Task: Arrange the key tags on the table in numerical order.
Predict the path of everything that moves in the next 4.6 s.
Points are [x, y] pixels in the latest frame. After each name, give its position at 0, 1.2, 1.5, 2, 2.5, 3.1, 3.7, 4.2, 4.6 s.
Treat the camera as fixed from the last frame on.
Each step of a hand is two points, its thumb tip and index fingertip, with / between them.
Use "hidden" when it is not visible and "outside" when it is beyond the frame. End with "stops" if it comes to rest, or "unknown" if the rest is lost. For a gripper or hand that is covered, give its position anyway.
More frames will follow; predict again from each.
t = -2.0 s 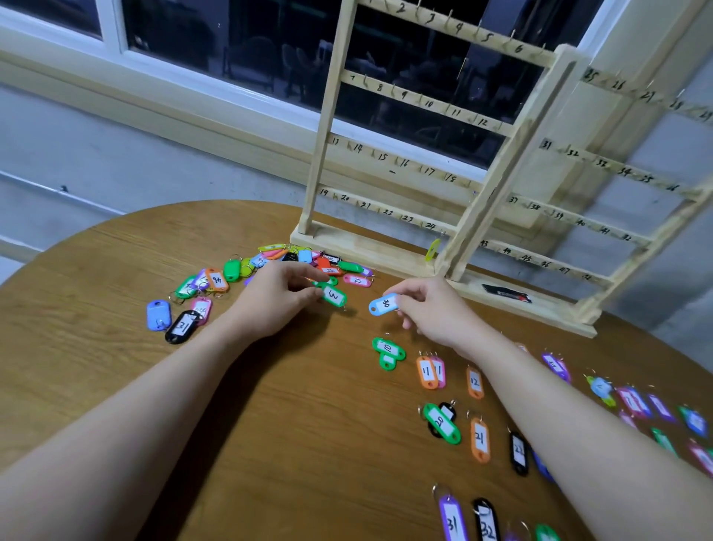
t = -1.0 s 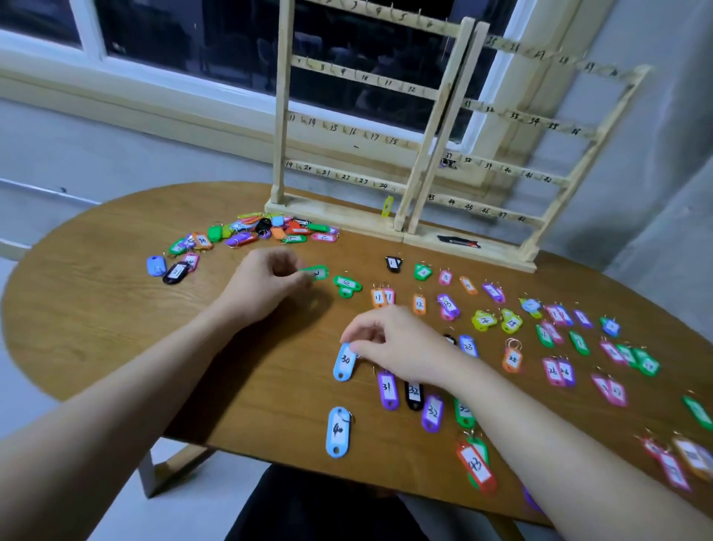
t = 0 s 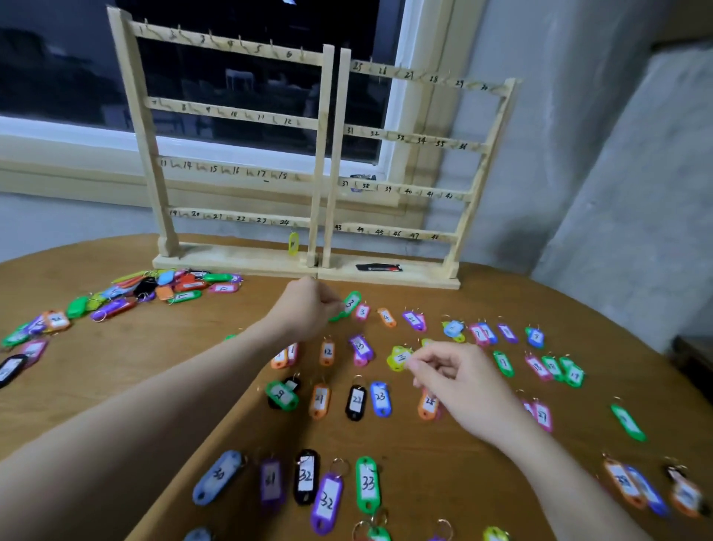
pink key tag 12: [224, 288] [224, 288] [224, 286] [229, 286] [234, 283] [240, 285] [239, 287] [338, 283] [499, 374]
green key tag 17: [185, 297] [185, 294] [188, 298] [179, 295] [166, 282] [156, 273] [164, 279] [210, 314] [230, 302]
left hand: [340, 305]/[336, 320] [188, 300]/[179, 293] [192, 297]/[180, 295] [187, 290]/[177, 294] [168, 291]/[176, 285] [162, 280]/[165, 281] [161, 275]/[168, 289] [212, 313]/[214, 308] [229, 296]/[231, 293]
right hand: [410, 362]/[406, 375] [259, 298]/[253, 302] [213, 286]/[233, 273] [222, 288]/[230, 292] [244, 287]/[236, 285] [248, 286]/[236, 289] [243, 280]/[228, 282] [342, 290]/[332, 284] [515, 378]/[500, 370]

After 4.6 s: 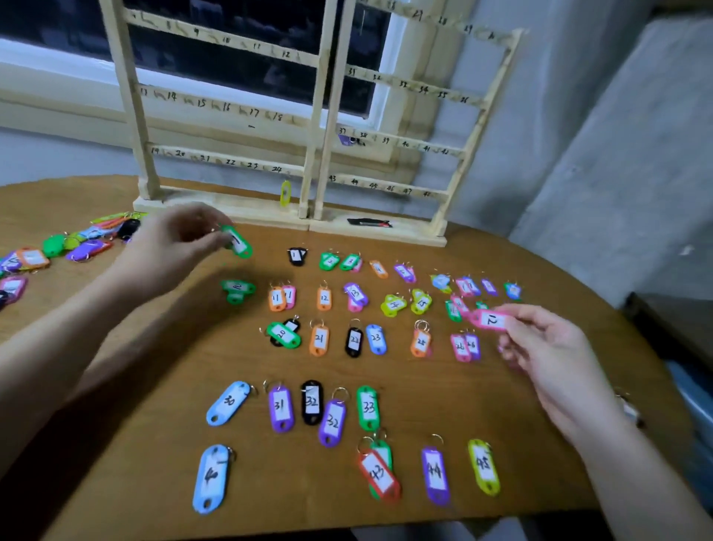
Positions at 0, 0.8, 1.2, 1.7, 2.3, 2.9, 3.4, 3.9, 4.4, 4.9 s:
pink key tag 12: [488, 320] [589, 361] [563, 363] [455, 304] [331, 288] [317, 297] stops
green key tag 17: [236, 242] [491, 296] [497, 309] [498, 311] stops
red key tag 29: [188, 234] [188, 234] [188, 234] [188, 234] [188, 234] [188, 234] [185, 234] [202, 232] [217, 248] [260, 259]
orange key tag 8: hidden hidden hidden [155, 242] [155, 242] [155, 242] [162, 247] [170, 244] [179, 242] [200, 247]
left hand: [231, 239]/[232, 236] [485, 286]/[486, 281] [497, 296]/[496, 291] [381, 240]/[382, 240] [205, 243]/[210, 251] [158, 240]/[150, 234] [159, 237]/[160, 243] [154, 225]/[159, 232] [160, 226]/[164, 233] [183, 226]/[187, 235]
right hand: [505, 322]/[492, 314] [616, 368]/[606, 357] [588, 371]/[576, 358] [468, 299]/[465, 297] [342, 271]/[334, 277] [247, 240]/[243, 241] [183, 233]/[191, 226] [203, 230]/[203, 238] [218, 233]/[208, 239] [252, 231]/[238, 239]

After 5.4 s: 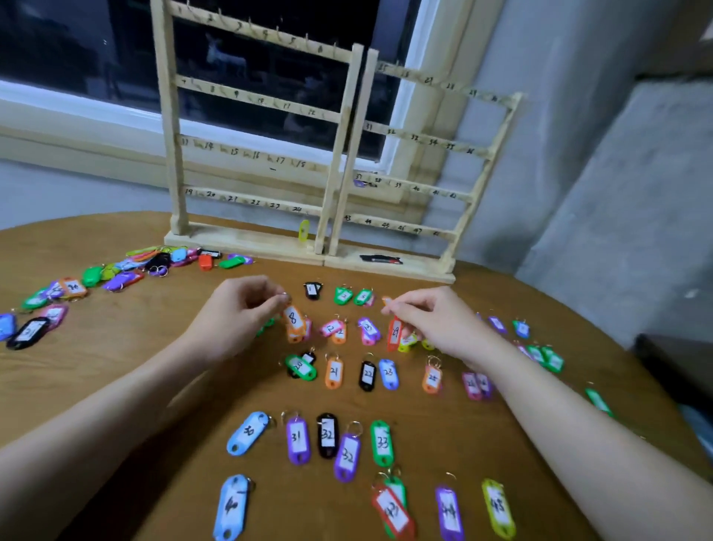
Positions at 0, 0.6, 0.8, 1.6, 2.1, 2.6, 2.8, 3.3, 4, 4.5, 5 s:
red key tag 29: [396, 331] [530, 377] [536, 381] [550, 394] [569, 402] [591, 397] [577, 388] stops
orange key tag 8: [293, 319] [424, 309] [459, 317] [498, 320] [497, 327] stops
left hand: [287, 298]/[289, 305] [419, 290]/[417, 298] [450, 300]/[449, 306] [491, 304]/[496, 306] [493, 292]/[499, 290] [462, 303]/[468, 296] [453, 290]/[462, 283] [384, 267]/[394, 260] [142, 282]/[155, 272] [216, 264]/[212, 249] [192, 242]/[192, 259]
right hand: [392, 305]/[381, 316] [539, 349]/[527, 356] [550, 354]/[536, 359] [564, 361]/[553, 363] [577, 368]/[568, 374] [591, 369]/[587, 377] [595, 360]/[590, 366] [562, 319]/[553, 330] [314, 286]/[312, 301] [244, 258]/[234, 246] [227, 256]/[236, 271]

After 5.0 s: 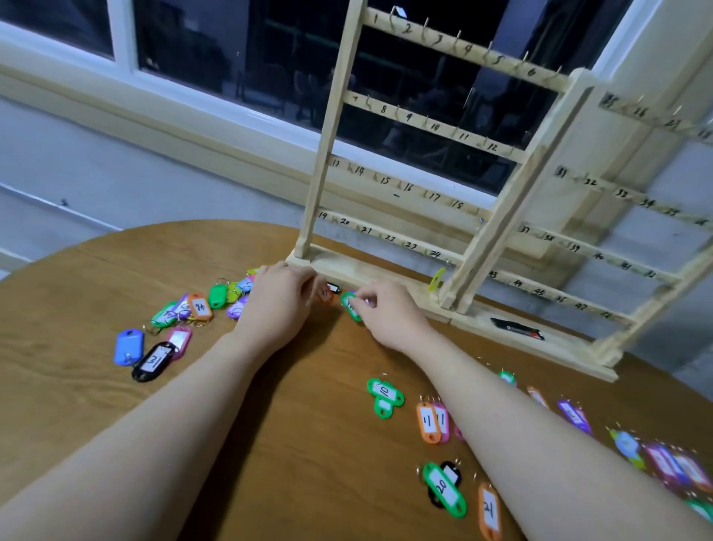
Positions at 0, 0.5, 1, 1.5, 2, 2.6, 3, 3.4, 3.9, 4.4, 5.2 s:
red key tag 4: [324, 293] [327, 282] [318, 277] [318, 280] [321, 276] [404, 331] [521, 388] [584, 414] [548, 402] [563, 421] [563, 421]
green key tag 36: [352, 306] [357, 308] [357, 308] [358, 307] [358, 311] [564, 395] [701, 473] outside [701, 525] outside outside
left hand: [319, 276]/[317, 297] [318, 279]/[315, 283] [312, 282]/[326, 270] [314, 285]/[316, 281] [325, 276]/[326, 280] [406, 331]/[404, 340] [519, 383]/[529, 376] [576, 400]/[581, 396] [549, 387]/[552, 390] [576, 387]/[571, 380] outside/[633, 537]
right hand: [349, 297]/[355, 316] [364, 302]/[361, 324] [368, 311]/[364, 325] [372, 308]/[365, 324] [371, 311]/[363, 323] [579, 394]/[591, 412] outside outside outside outside outside

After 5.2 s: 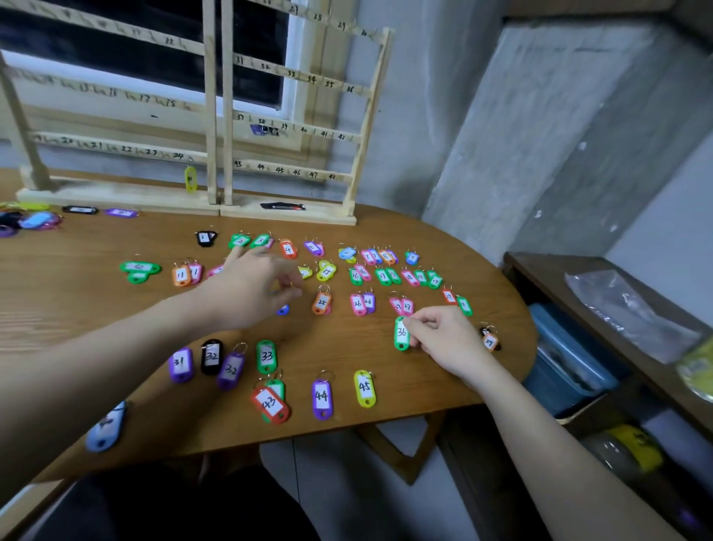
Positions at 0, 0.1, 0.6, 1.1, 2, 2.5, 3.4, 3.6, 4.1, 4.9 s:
green key tag 36: [402, 332] [394, 334] [376, 343] stops
purple key tag 30: [121, 213] [121, 213] [121, 213] [121, 213] [123, 216] [108, 216] [104, 226] [103, 226] [108, 228] [133, 250]
light blue key tag 35: [37, 220] [37, 220] [37, 220] [37, 220] [48, 216] [49, 220] [51, 216] [50, 216] [46, 210] [60, 230]
left hand: [299, 284]/[299, 282] [298, 280]/[296, 279] [258, 260]/[258, 262] [121, 267]/[125, 264] [34, 219]/[35, 217] [49, 219]/[49, 219] [23, 219]/[38, 219] [29, 221]/[44, 213] [30, 220]/[38, 219] [64, 230]/[55, 239]
right hand: [404, 318]/[409, 343] [396, 319]/[402, 344] [378, 283]/[382, 306] [251, 247]/[258, 269] [123, 217]/[134, 215] [106, 205]/[119, 214] [107, 216]/[108, 219] [110, 218]/[108, 220] [115, 219]/[112, 219] [130, 237]/[133, 235]

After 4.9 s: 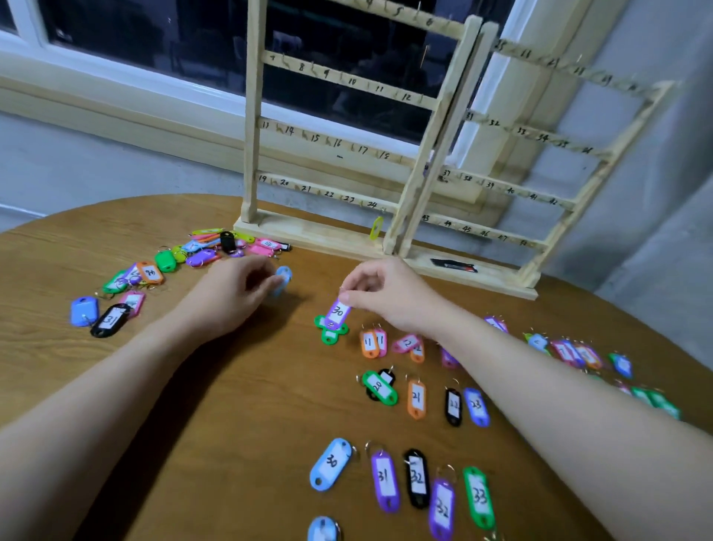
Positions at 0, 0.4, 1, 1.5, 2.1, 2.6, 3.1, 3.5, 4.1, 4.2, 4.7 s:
purple key tag 30: [338, 313] [375, 395] [334, 469] [336, 472] [336, 472] [336, 472] [336, 472] hidden hidden hidden hidden
light blue key tag 35: [280, 281] [287, 290] [290, 394] [440, 452] [606, 539] [586, 531] hidden hidden hidden hidden hidden
left hand: [279, 279]/[272, 289] [286, 282]/[292, 273] [287, 372]/[287, 375] [433, 415]/[438, 411] [588, 506]/[577, 487] [396, 372]/[395, 369] [227, 305]/[233, 307] [227, 255]/[226, 241] [235, 242]/[237, 243] [230, 237]/[232, 240] [218, 233]/[223, 231]
right hand: [338, 299]/[341, 298] [373, 372]/[378, 373] [318, 437]/[325, 432] [494, 407]/[496, 423] [678, 449]/[674, 465] [542, 396]/[545, 415] [339, 304]/[339, 320] [278, 256]/[273, 260] [268, 253]/[278, 252] [273, 253]/[279, 253] [294, 243]/[290, 249]

